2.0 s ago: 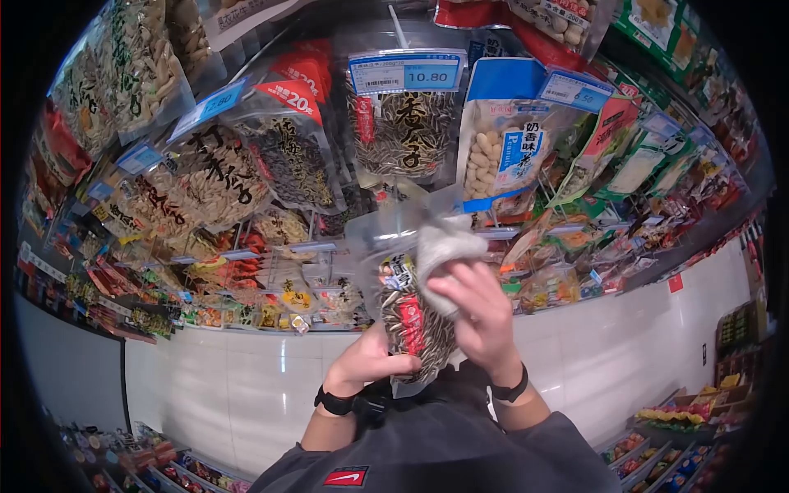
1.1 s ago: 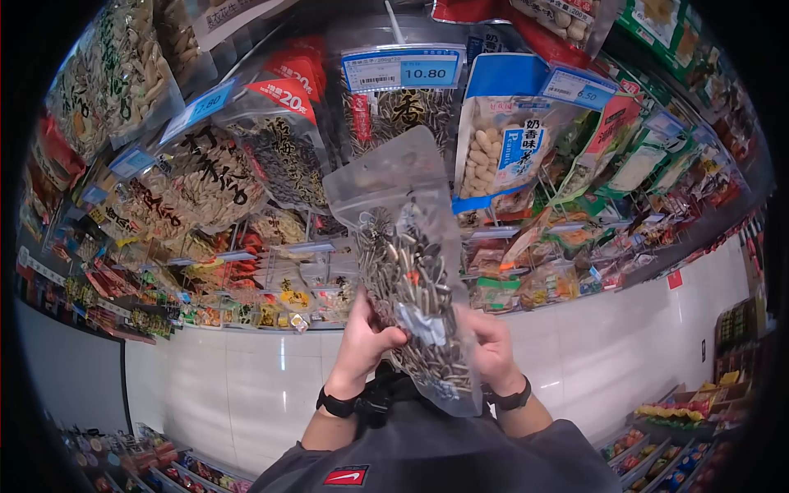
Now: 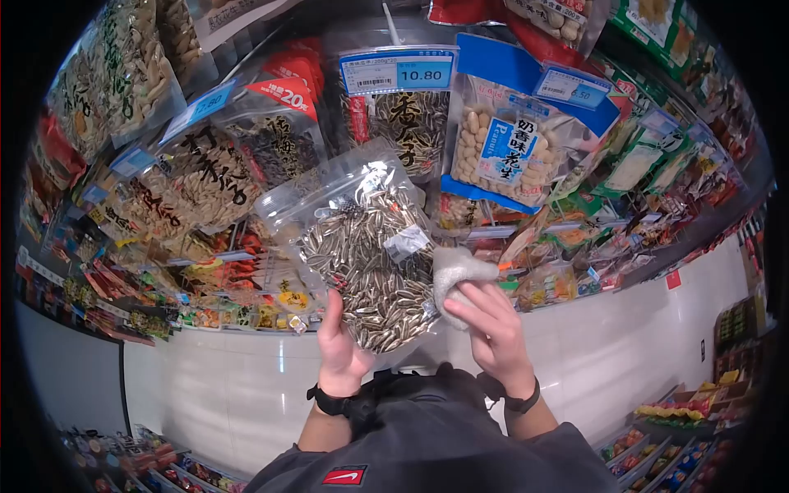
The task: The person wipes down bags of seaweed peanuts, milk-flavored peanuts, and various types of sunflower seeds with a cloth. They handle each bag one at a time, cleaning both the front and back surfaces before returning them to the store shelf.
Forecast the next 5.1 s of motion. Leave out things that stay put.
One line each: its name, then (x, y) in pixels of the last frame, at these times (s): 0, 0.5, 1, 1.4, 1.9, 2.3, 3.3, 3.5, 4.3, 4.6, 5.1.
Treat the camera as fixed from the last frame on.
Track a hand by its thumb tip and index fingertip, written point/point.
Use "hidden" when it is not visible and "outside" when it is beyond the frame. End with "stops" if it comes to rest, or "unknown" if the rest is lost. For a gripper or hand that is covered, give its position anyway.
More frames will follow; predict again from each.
light gray cleaning cloth: (460, 280) (430, 286) (417, 301) (444, 275) (411, 292) (412, 270) (439, 264) (432, 271) (489, 263) (499, 288) (456, 213)
bag of striped sunflower seeds: (362, 253) (349, 257) (361, 249) (380, 271) (390, 253) (412, 270) (373, 259) (389, 267) (404, 250) (378, 234) (379, 199)
left hand: (327, 288)/(368, 266) (305, 301)/(362, 271) (326, 308)/(374, 282) (386, 370)/(403, 301) (420, 371)/(422, 321) (423, 374)/(427, 326) (344, 309)/(371, 270) (408, 327)/(360, 256) (400, 304)/(327, 242) (375, 293)/(307, 231) (385, 257)/(319, 192)
right hand: (468, 330)/(446, 304) (445, 339)/(415, 320) (432, 358)/(397, 343) (458, 324)/(431, 302) (431, 358)/(393, 347) (421, 341)/(390, 323) (466, 317)/(435, 288) (462, 323)/(437, 303) (493, 297)/(496, 268) (527, 284)/(522, 255) (509, 191)/(476, 167)

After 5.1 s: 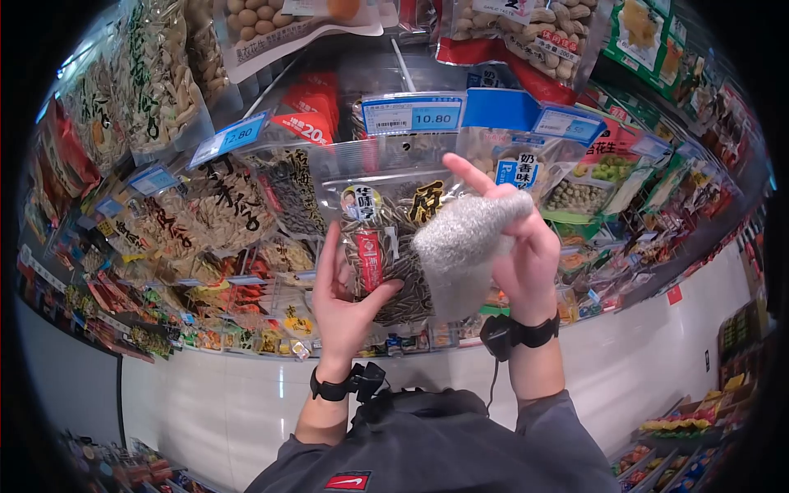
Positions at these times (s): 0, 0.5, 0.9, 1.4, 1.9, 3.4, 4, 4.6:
light gray cleaning cloth: (465, 244) (443, 207) (435, 205) (484, 244) (450, 243) (326, 271) (317, 331) (335, 369)
bag of striped sunflower seeds: (392, 230) (388, 207) (393, 193) (409, 197) (408, 182) (400, 187) stops
bag of black melon seeds with red corner: (293, 182) (293, 182) (293, 182) (293, 182) (293, 182) (283, 195) (246, 228) (257, 294)
left hand: (397, 284)/(336, 223) (392, 269)/(330, 200) (390, 255)/(336, 185) (402, 234)/(346, 174) (399, 213)/(347, 160) (274, 246)/(274, 232) (237, 285)/(255, 258) (242, 309)/(286, 293)
right hand: (511, 223)/(482, 203) (510, 192)/(490, 170) (503, 187)/(476, 173) (518, 222)/(497, 197) (470, 226)/(464, 213) (342, 260)/(339, 241) (336, 319)/(328, 304) (348, 351)/(338, 337)

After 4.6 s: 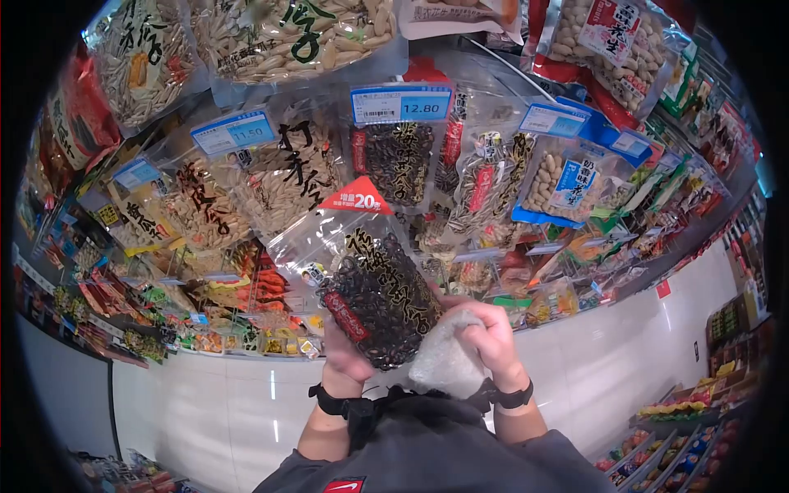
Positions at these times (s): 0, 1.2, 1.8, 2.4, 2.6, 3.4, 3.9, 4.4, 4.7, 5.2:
light gray cleaning cloth: (446, 355) (508, 297) (438, 325) (361, 314) (354, 317) (368, 279) (422, 241) (389, 303) (411, 291) (422, 302)
bag of black melon seeds with red corner: (364, 281) (471, 273) (417, 268) (300, 292) (316, 289) (383, 268) (377, 291) (328, 265) (321, 260) (345, 290)
left hand: (324, 302)/(372, 281) (393, 327)/(437, 283) (341, 314)/(413, 293) (286, 306)/(342, 301) (303, 307)/(355, 303) (344, 306)/(388, 292) (340, 302)/(389, 291) (287, 293)/(333, 266) (273, 290)/(314, 256) (315, 333)/(352, 290)
right hand: (462, 334)/(444, 322) (520, 330)/(512, 314) (445, 369)/(427, 358) (363, 367)/(335, 344) (361, 366)/(330, 343) (405, 336)/(369, 325) (437, 292)/(411, 259) (409, 358)/(379, 340) (421, 349)/(399, 333) (445, 350)/(414, 332)

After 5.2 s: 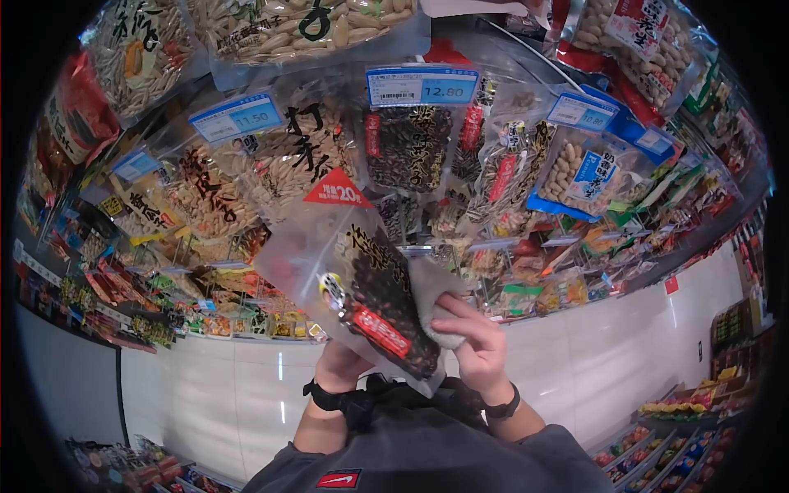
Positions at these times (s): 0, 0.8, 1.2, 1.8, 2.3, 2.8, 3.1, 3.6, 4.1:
light gray cleaning cloth: (438, 296) (511, 287) (421, 330) (450, 302) (439, 308) (405, 331) (440, 299) (418, 288) (463, 249)
bag of black melon seeds with red corner: (359, 290) (411, 274) (385, 262) (364, 266) (364, 259) (393, 270) (397, 286) (405, 293) (407, 295)
left hand: (326, 328)/(365, 284) (390, 315)/(408, 289) (356, 290)/(392, 270) (298, 295)/(374, 264) (320, 290)/(377, 267) (345, 307)/(392, 291) (362, 326)/(398, 304) (366, 321)/(404, 309) (376, 324)/(409, 308)
right hand: (459, 346)/(428, 328) (532, 309)/(539, 262) (433, 373)/(407, 357) (449, 348)/(431, 335) (437, 353)/(420, 336) (415, 374)/(391, 365) (436, 353)/(411, 338) (433, 342)/(400, 329) (462, 308)/(442, 276)

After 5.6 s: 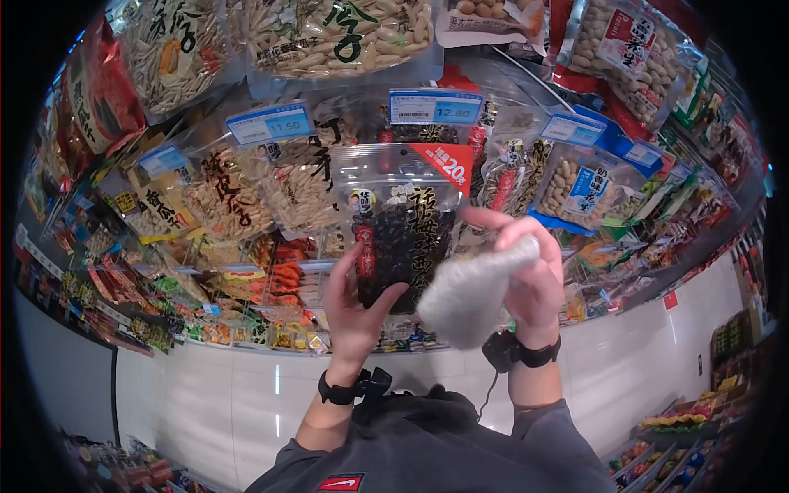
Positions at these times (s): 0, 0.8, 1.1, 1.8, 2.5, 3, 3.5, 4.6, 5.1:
light gray cleaning cloth: (469, 295) (458, 223) (465, 224) (460, 272) (358, 277) (332, 248) (337, 297) (295, 332) (317, 296)
bag of black melon seeds with red corner: (402, 229) (409, 181) (413, 181) (439, 182) (398, 169) stops
bag of pale sunflower seeds: (302, 175) (302, 175) (302, 175) (302, 175) (302, 175) (291, 184) (284, 196) (270, 273) (220, 269)
left hand: (402, 288)/(362, 241) (408, 251)/(374, 195) (411, 249)/(381, 191) (425, 238)/(389, 203) (284, 224)/(262, 212) (267, 221)/(265, 211) (257, 252)/(256, 238) (234, 305)/(270, 282) (203, 314)/(239, 286)
right hand: (517, 265)/(500, 244) (517, 198)/(504, 169) (519, 199)/(499, 165) (482, 252)/(474, 235) (385, 266)/(376, 243) (353, 238)/(352, 221) (355, 276)/(352, 255) (323, 372)/(300, 356) (318, 350)/(303, 331)

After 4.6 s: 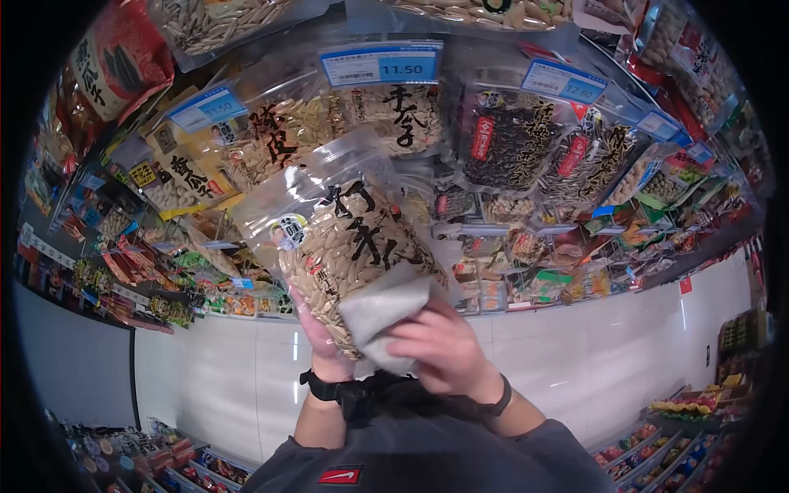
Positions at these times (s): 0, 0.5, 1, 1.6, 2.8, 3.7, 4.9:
light gray cleaning cloth: (383, 316) (411, 273) (391, 297) (396, 268) (408, 190) (354, 319) (538, 258)
bag of pale sunflower seeds: (344, 246) (295, 246) (306, 234) (325, 244) (357, 257) (329, 228) (417, 226)
left hand: (292, 284)/(334, 256) (261, 301)/(306, 263) (274, 283)/(327, 256) (290, 297)/(353, 262) (313, 281)/(375, 260) (288, 273)/(334, 251) (381, 294)/(386, 253)
right hand: (415, 358)/(395, 343) (409, 334)/(397, 314) (400, 348)/(385, 330) (411, 325)/(391, 313) (421, 258)/(389, 232) (404, 358)/(383, 360) (543, 291)/(560, 262)

